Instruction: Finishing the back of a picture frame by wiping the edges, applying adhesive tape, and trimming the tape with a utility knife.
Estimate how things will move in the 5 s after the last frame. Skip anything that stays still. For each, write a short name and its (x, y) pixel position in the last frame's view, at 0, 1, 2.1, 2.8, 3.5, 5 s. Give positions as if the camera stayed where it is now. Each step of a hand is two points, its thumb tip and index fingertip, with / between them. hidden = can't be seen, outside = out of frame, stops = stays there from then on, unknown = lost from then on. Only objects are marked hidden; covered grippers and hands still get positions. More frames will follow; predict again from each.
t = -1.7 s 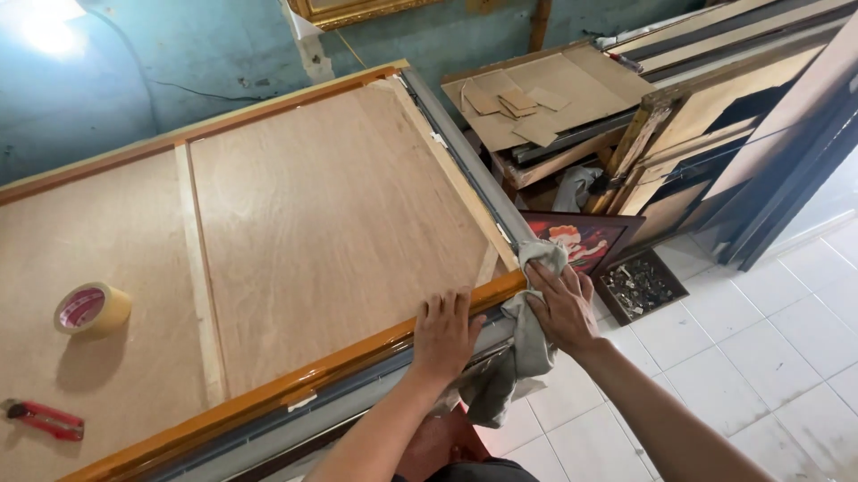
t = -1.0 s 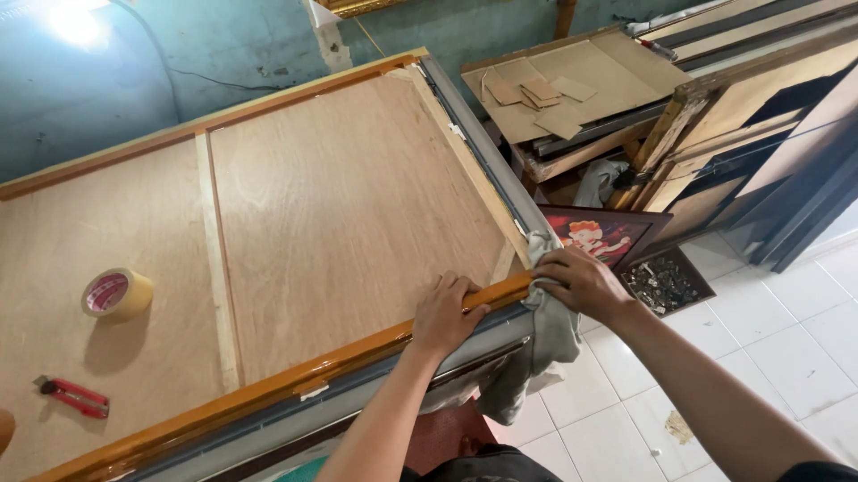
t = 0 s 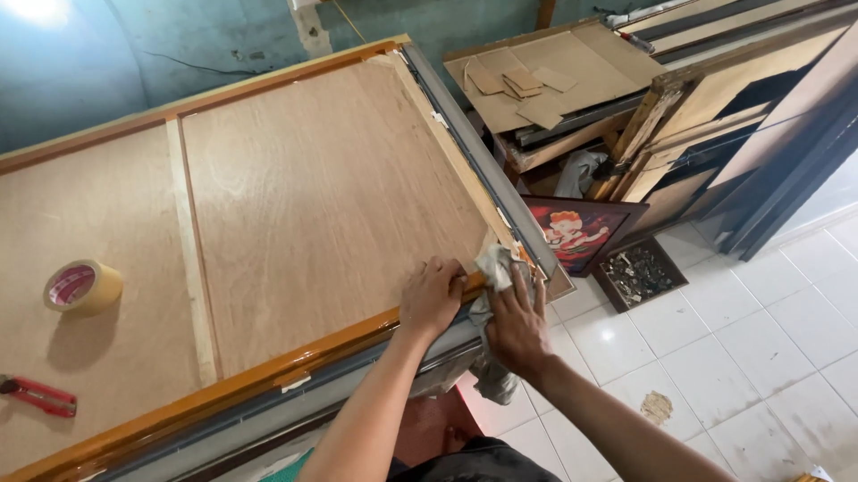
grey cloth rag: (491, 321) (526, 332) (363, 391) outside outside outside
left hand: (463, 276)/(462, 280) (462, 268)/(453, 283) (194, 459)/(126, 450) outside outside outside
right hand: (494, 319)/(485, 285) (529, 296)/(527, 250) (353, 403)/(323, 385) (296, 415)/(278, 401) outside outside

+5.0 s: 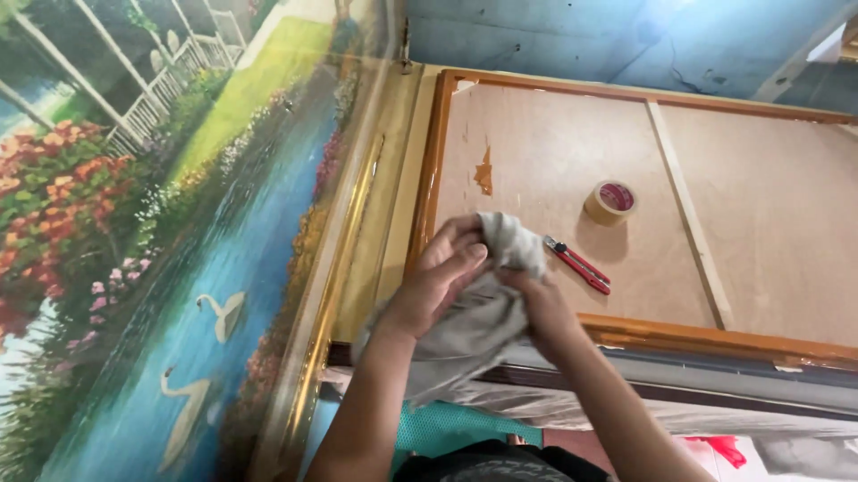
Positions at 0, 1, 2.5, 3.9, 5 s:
grey cloth rag: (469, 311) (530, 371) (563, 316) (489, 178) (489, 178)
brown tape roll: (506, 258) (506, 258) (506, 258) (543, 301) (767, 375)
left hand: (486, 250)/(487, 220) (411, 300)/(396, 296) (423, 283)/(399, 288) (559, 291)/(546, 278) outside
right hand: (494, 271)/(496, 255) (491, 335)/(489, 304) (603, 234)/(591, 236) (567, 323)/(576, 277) outside

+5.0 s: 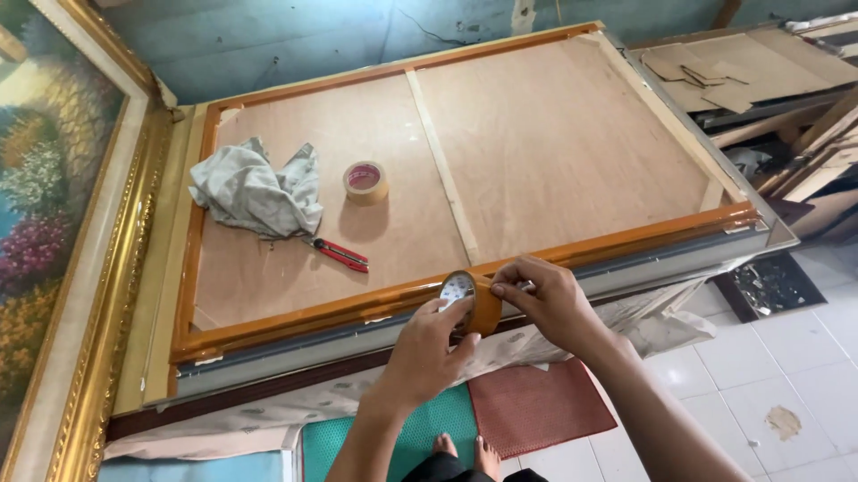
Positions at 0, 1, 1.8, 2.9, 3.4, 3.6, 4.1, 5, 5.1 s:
brown tape roll: (469, 303) (606, 228) (629, 228) (636, 222) (632, 219) (635, 217) (585, 230) (253, 329) (231, 330)
left hand: (476, 336)/(480, 300) (633, 236)/(616, 211) (662, 233)/(638, 213) (667, 228)/(647, 208) (663, 226)/(643, 206) (668, 220)/(649, 203) (596, 243)/(598, 213) (247, 342)/(262, 308) (219, 339)/(239, 307)
right hand: (496, 288)/(498, 290) (801, 173)/(798, 179) (778, 191)/(774, 206) (775, 193)/(784, 190) (776, 194)/(767, 192) (784, 192)/(774, 189) (779, 200)/(766, 198) (518, 261)/(504, 247) (509, 257)/(493, 246)

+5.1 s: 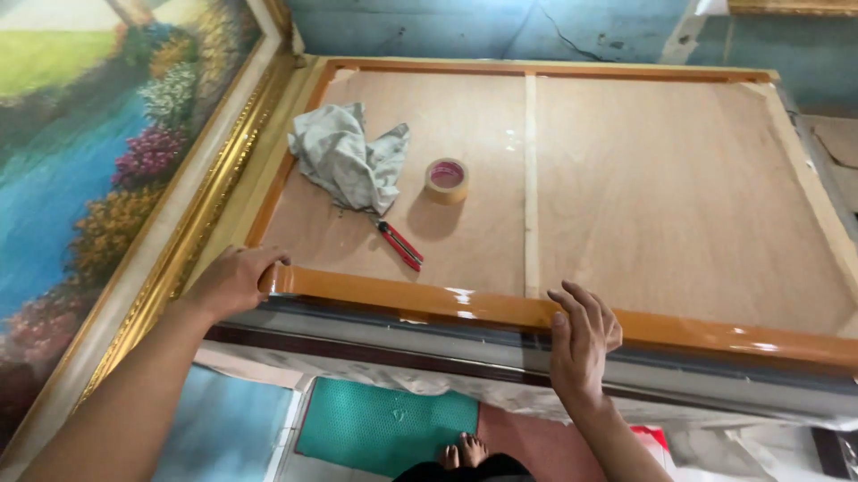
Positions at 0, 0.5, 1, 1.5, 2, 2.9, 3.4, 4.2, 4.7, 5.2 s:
brown tape roll: (275, 280) (186, 269) (145, 264) (177, 265) (182, 268) (189, 266) (177, 262) (104, 218) (156, 257) (167, 258)
left hand: (262, 285)/(288, 262) (168, 269)/(194, 257) (158, 274)/(149, 248) (190, 272)/(187, 258) (193, 279)/(192, 255) (196, 276)/(192, 256) (190, 274)/(189, 245) (116, 222)/(109, 203) (171, 260)/(155, 243) (182, 264)/(166, 245)
right hand: (562, 314)/(550, 294) (425, 290)/(420, 274) (250, 300)/(249, 288) (214, 288)/(216, 270) (224, 305)/(225, 272) (202, 314)/(204, 265) (262, 322)/(268, 274) (166, 326)/(156, 280) (203, 347)/(202, 303) (218, 337)/(220, 296)

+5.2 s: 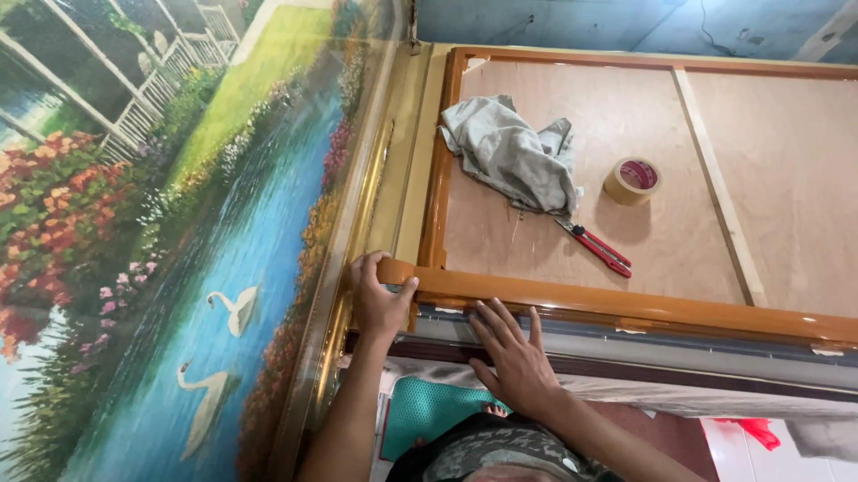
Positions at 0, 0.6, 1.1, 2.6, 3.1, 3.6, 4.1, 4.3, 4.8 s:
brown tape roll: (394, 273) (393, 272) (395, 271) (394, 270) (395, 269) (392, 269) (393, 267) (394, 267) (480, 233)
red utility knife: (599, 249) (599, 249) (599, 249) (599, 249) (599, 249) (537, 268) (434, 317) (436, 315) (528, 286)
left hand: (413, 280)/(391, 258) (412, 279)/(387, 254) (415, 281)/(388, 253) (412, 269)/(390, 251) (406, 271)/(387, 248) (409, 270)/(376, 245) (414, 270)/(379, 241) (413, 270)/(381, 241) (504, 246)/(485, 236)
right hand: (470, 361)/(469, 315) (457, 340)/(471, 288) (571, 341)/(598, 296) (408, 313)/(418, 269) (515, 266)/(517, 246) (527, 246)/(536, 253) (419, 299)/(432, 311) (417, 299)/(431, 312) (516, 262)/(511, 279)

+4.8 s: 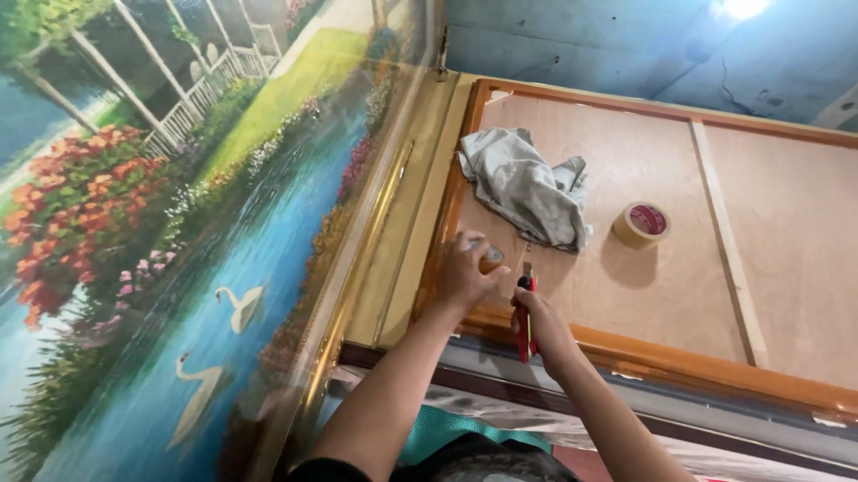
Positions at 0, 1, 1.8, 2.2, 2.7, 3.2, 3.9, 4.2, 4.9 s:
brown tape roll: (483, 257) (512, 267) stops
red utility knife: (524, 315) (439, 331) (432, 322) (431, 323) (490, 327) (478, 322) (474, 320) (484, 311) (470, 282)
left hand: (505, 273)/(487, 261) (433, 345)/(433, 286) (433, 347)/(431, 284) (436, 345)/(432, 284) (456, 349)/(450, 298) (457, 351)/(443, 299) (456, 352)/(443, 298) (454, 351)/(443, 298) (451, 311)/(421, 273)
right hand: (516, 290)/(509, 306) (433, 298)/(424, 322) (433, 297)/(433, 324) (432, 296)/(433, 322) (478, 304)/(482, 330) (465, 305)/(470, 328) (469, 318)/(476, 316) (467, 293)/(476, 319) (461, 298)/(472, 285)

